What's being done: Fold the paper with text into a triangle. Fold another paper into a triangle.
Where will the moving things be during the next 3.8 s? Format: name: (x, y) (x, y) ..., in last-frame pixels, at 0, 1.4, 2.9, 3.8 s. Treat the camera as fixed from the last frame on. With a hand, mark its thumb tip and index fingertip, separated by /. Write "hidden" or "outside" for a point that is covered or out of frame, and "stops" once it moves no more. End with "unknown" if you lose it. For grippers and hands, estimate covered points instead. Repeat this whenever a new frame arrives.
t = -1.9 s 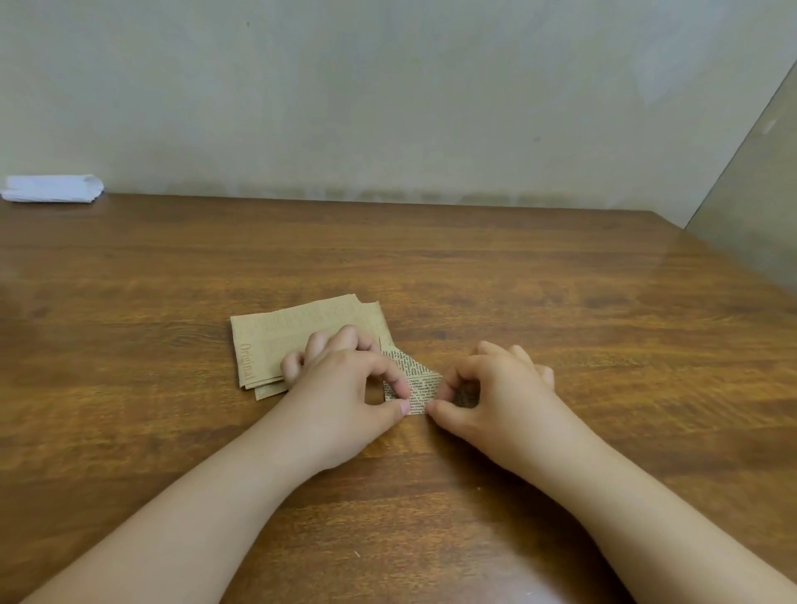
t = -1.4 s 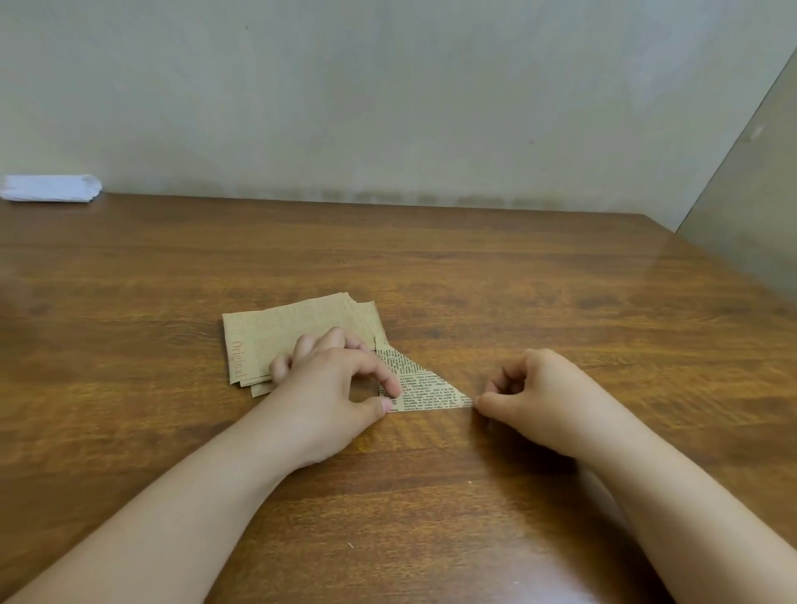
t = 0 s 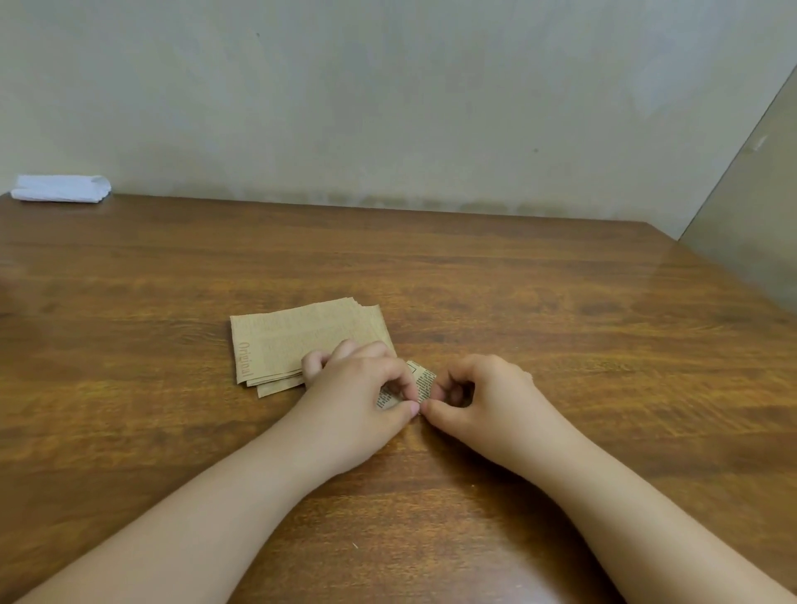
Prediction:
paper with black printed text: (420, 381) (425, 392) (438, 265) (438, 265)
brown paper sheet marked Original: (299, 334) (299, 334) (318, 316) (384, 272)
left hand: (430, 392)/(422, 399) (407, 398)/(404, 399) (322, 309)/(329, 317) (358, 338)/(366, 244)
right hand: (412, 399)/(430, 409) (441, 384)/(446, 379) (368, 319)/(357, 295) (441, 307)/(428, 284)

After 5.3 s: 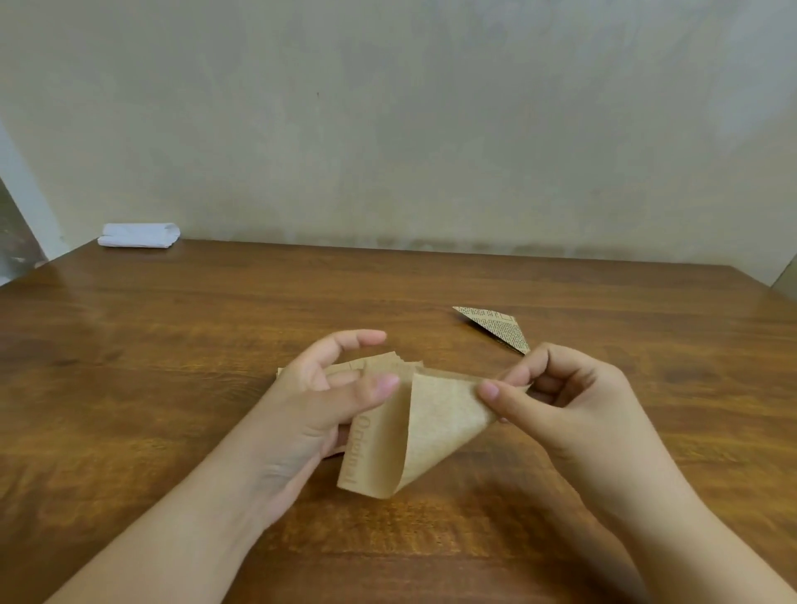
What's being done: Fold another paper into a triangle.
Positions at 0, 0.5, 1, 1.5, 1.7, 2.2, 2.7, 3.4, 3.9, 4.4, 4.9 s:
brown paper sheet marked Original: (417, 423) (403, 440) (402, 443) (405, 441) (410, 432) stops
left hand: (423, 402)/(396, 333) (421, 418)/(427, 380) (415, 411)/(422, 384) (413, 411)/(420, 380) (409, 406)/(418, 378) (410, 403)/(422, 377) stops
right hand: (480, 394)/(497, 403) (469, 399)/(491, 404) (473, 398)/(488, 398) (465, 409)/(466, 349) (485, 390)/(487, 342) (499, 369)/(495, 370) (501, 375)/(483, 379) (504, 369)/(512, 391) (486, 374)/(472, 394) (491, 372)/(485, 400) (501, 361)/(484, 394)

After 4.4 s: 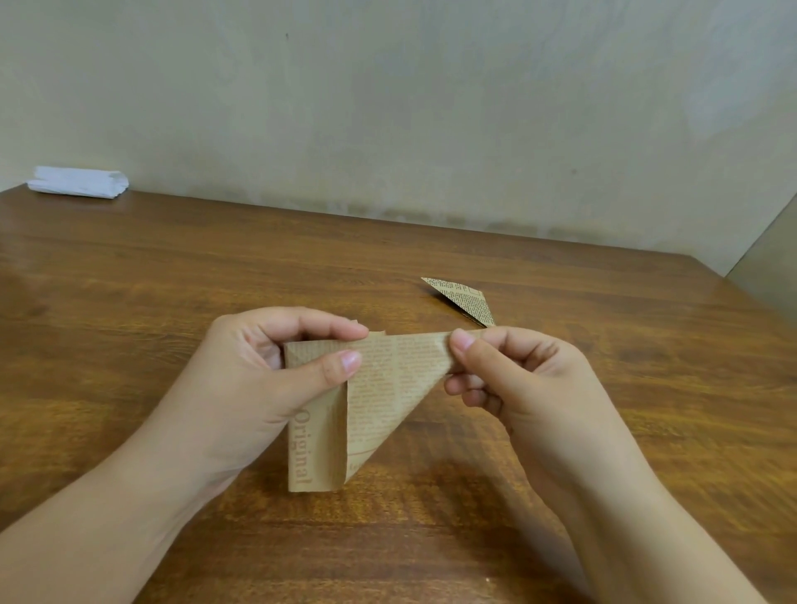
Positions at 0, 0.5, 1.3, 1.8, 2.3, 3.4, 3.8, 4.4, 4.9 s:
brown paper sheet marked Original: (362, 391) (358, 391) (352, 386) stops
left hand: (362, 367)/(378, 336) (363, 365)/(378, 334) (360, 358)/(368, 318) (355, 363)/(367, 336) stops
right hand: (449, 337)/(441, 366) (460, 325)/(440, 359) (459, 342)/(437, 363) (458, 345)/(443, 353) (467, 330)/(463, 361) (462, 342)/(442, 358) (465, 337)/(446, 364) (454, 346)/(438, 372) (455, 349)/(443, 373)

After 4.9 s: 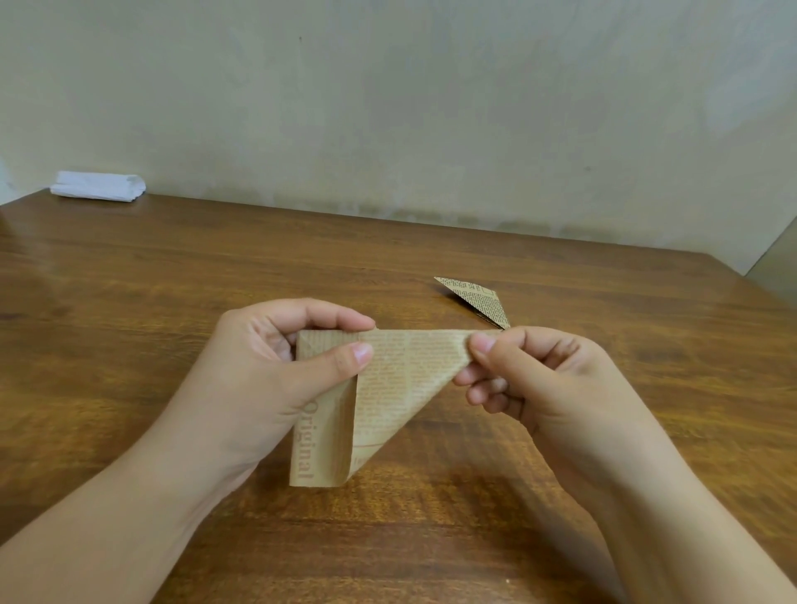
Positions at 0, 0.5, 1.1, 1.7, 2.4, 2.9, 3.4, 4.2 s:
brown paper sheet marked Original: (369, 389) (370, 390) (379, 418) (379, 446) (484, 432) (477, 425) (448, 439) (420, 418)
left hand: (374, 360)/(385, 330) (377, 364)/(389, 334) (400, 386)/(406, 348) (397, 406)/(405, 384) (491, 423)/(503, 404) (480, 426)/(504, 397) (489, 402)/(449, 300) (448, 385)/(448, 352)
right hand: (475, 348)/(463, 373) (486, 331)/(473, 370) (439, 374)/(444, 408) (416, 413)/(428, 429) (480, 411)/(501, 436) (496, 398)/(507, 426) (480, 399)/(492, 419) (510, 388)/(497, 410)

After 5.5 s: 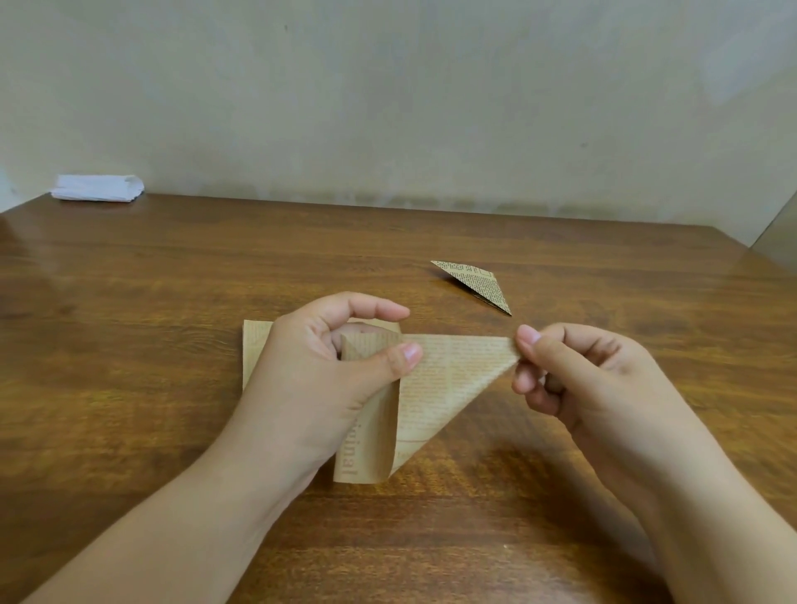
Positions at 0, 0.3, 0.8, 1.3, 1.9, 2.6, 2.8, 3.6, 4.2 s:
brown paper sheet marked Original: (412, 392) (405, 389) (406, 395) (421, 434) (462, 420) (463, 417) (456, 425) (460, 413) (477, 423)
left hand: (433, 355)/(429, 313) (422, 355)/(421, 316) (423, 358)/(418, 318) (442, 383)/(439, 339) (449, 398)/(478, 382) (442, 397)/(467, 392) (437, 394)/(467, 393) (468, 404)/(455, 410) (472, 409)/(461, 394)
right hand: (520, 338)/(522, 380) (492, 355)/(491, 363) (508, 344)/(500, 376) (452, 387)/(468, 414) (473, 386)/(476, 406) (474, 364)/(481, 387) (484, 399)/(448, 407) (456, 429)/(476, 448) (523, 422)/(543, 445)

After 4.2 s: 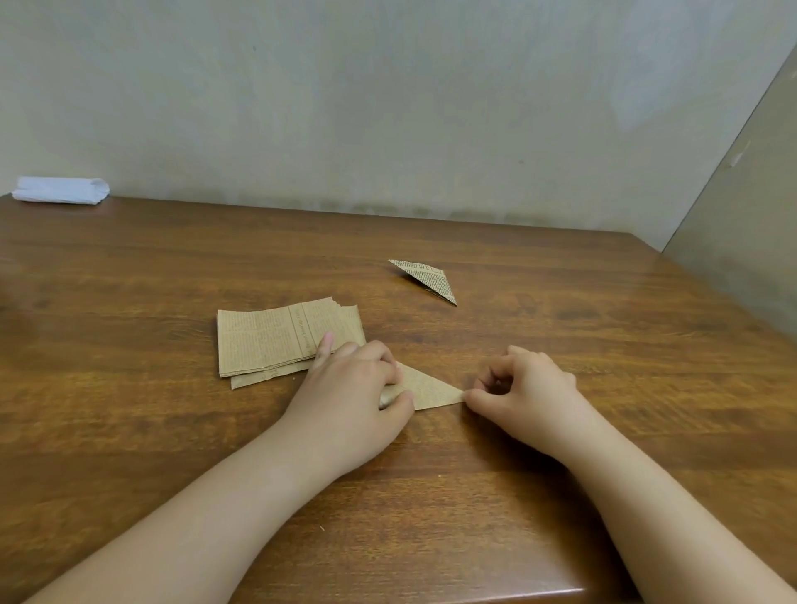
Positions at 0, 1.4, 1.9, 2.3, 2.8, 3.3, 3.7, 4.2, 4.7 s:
brown paper sheet marked Original: (422, 390) (379, 386) (398, 380) (392, 386) (392, 391) (380, 388) (378, 383) (360, 391) (374, 363)
left hand: (417, 376)/(410, 368) (358, 392)/(353, 359) (402, 390)/(391, 396) (369, 399)/(380, 397) (358, 404)/(382, 400) (361, 394)/(364, 331) (375, 363)/(342, 288) (372, 369)/(350, 303) (338, 361)/(358, 335)
right hand: (459, 387)/(474, 403) (417, 392)/(430, 406) (386, 395)/(430, 412) (429, 395)/(456, 414) (476, 393)/(492, 393) (395, 364)/(392, 354) (400, 356)/(377, 360) (389, 355)/(364, 350) (379, 340)/(397, 280)

